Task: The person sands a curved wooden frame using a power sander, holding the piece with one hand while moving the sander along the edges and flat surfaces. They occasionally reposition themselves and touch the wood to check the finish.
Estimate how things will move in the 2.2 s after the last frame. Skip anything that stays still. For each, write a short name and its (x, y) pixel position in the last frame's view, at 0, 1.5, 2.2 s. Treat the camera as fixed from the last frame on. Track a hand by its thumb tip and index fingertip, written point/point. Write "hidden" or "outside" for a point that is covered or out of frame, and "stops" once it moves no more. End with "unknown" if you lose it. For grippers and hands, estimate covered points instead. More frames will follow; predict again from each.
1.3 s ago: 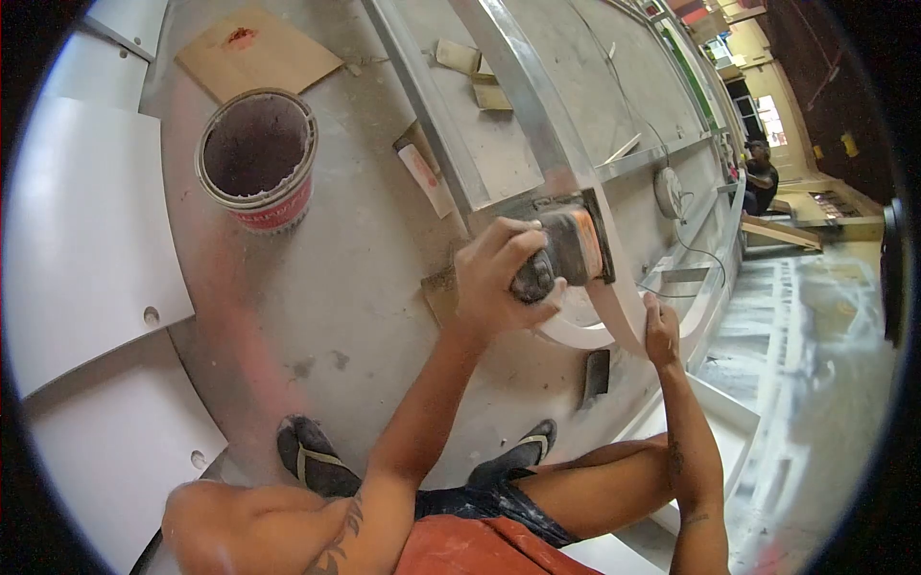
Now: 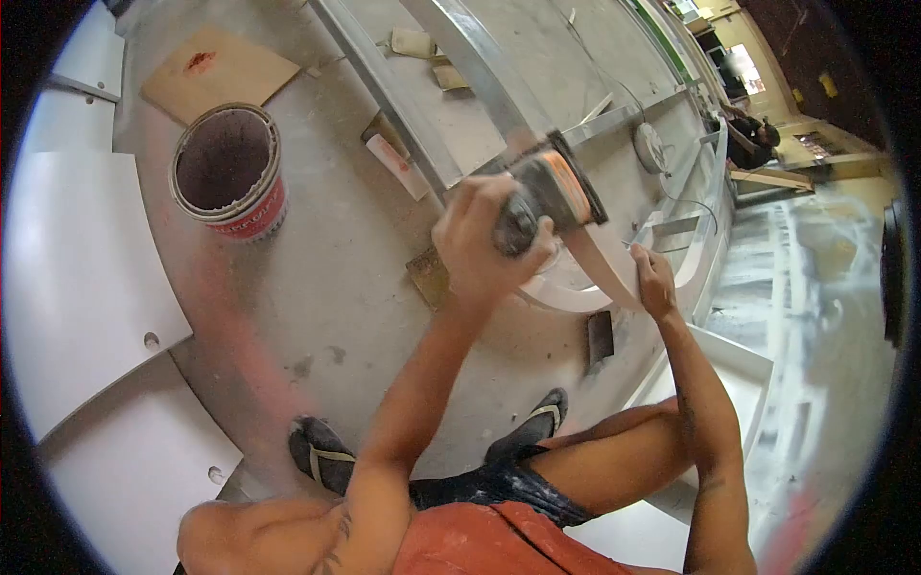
black and orange power sander: (544, 197) (569, 252) (601, 298)
left hand: (535, 214)/(516, 181) (535, 255)/(549, 235) (580, 312)/(586, 290)
right hand: (637, 240)/(633, 256) (581, 239)/(541, 240) (603, 290)/(564, 280)

